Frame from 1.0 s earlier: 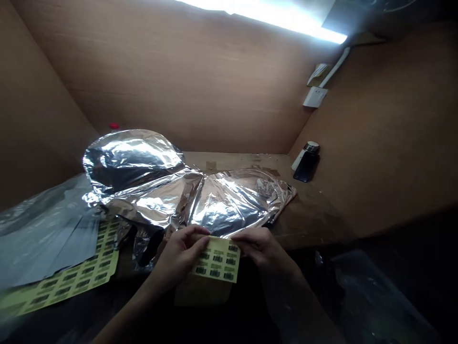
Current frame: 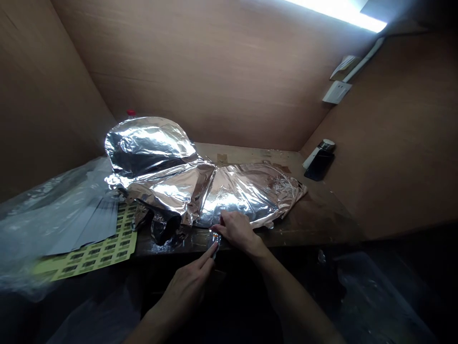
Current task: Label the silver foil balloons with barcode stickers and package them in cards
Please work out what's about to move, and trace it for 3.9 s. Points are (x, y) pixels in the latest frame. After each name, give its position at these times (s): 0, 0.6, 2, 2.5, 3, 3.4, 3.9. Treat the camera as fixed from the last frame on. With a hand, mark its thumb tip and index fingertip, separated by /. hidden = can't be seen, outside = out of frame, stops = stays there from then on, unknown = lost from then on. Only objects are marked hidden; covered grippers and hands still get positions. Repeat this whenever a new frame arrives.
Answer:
small yellow barcode sticker sheet: (210, 283) (273, 313) (269, 248) (261, 263) (226, 260) (221, 262) (218, 279)
left hand: (201, 276)/(221, 264) (263, 225)/(268, 220) unknown
right hand: (216, 226)/(222, 223) (281, 292)/(284, 298) (281, 226)/(272, 216) (270, 247)/(269, 254) (244, 260)/(240, 238) (239, 247)/(236, 246) (233, 256)/(222, 249)

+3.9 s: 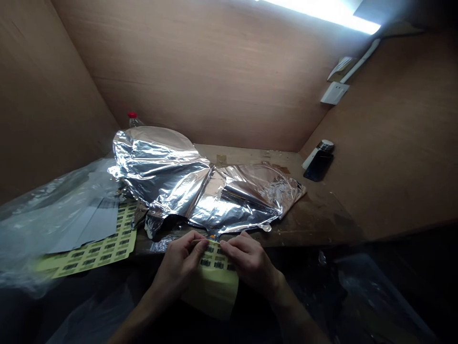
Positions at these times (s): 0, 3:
small yellow barcode sticker sheet: (213, 276) (144, 319)
left hand: (210, 240)/(207, 250) outside/(110, 333)
right hand: (229, 254)/(218, 247) (154, 275)/(169, 281)

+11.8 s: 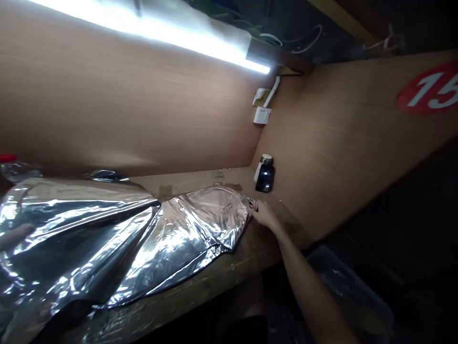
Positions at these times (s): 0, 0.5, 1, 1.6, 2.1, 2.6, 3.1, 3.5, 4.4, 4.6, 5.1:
stack of silver foil balloons: (140, 239) (162, 239) (172, 240) (147, 241) (144, 247) (126, 235) (142, 247) (136, 231) (159, 233) (153, 243) (151, 252)
right hand: (248, 209)/(252, 209) (248, 205)/(254, 208) (252, 211)/(254, 210) (245, 214)/(243, 210) (206, 228)/(212, 228) (110, 190)/(118, 181) (194, 275)/(192, 275) (156, 157)/(159, 164) (186, 295)/(179, 255) (193, 285)/(182, 260) (205, 279)/(184, 281)

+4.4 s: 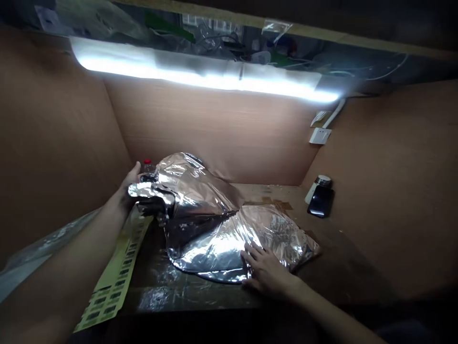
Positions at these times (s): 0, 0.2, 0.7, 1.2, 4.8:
stack of silver foil balloons: (225, 227) (225, 234) (225, 240) (244, 253) (225, 236)
right hand: (245, 287)/(239, 251) (249, 283)/(240, 256) (264, 279)/(247, 273) (301, 317)/(279, 298) unknown

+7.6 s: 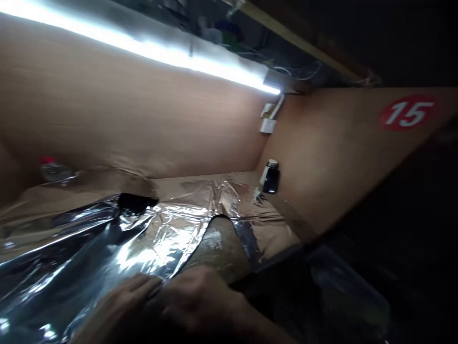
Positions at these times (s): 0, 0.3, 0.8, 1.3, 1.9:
stack of silver foil balloons: (157, 234) (180, 230) (186, 225) (215, 211) (191, 209)
right hand: (179, 309)/(174, 294) (306, 257)/(304, 259) (319, 264)/(320, 273) (327, 267)/(322, 260) (262, 214)/(262, 204)

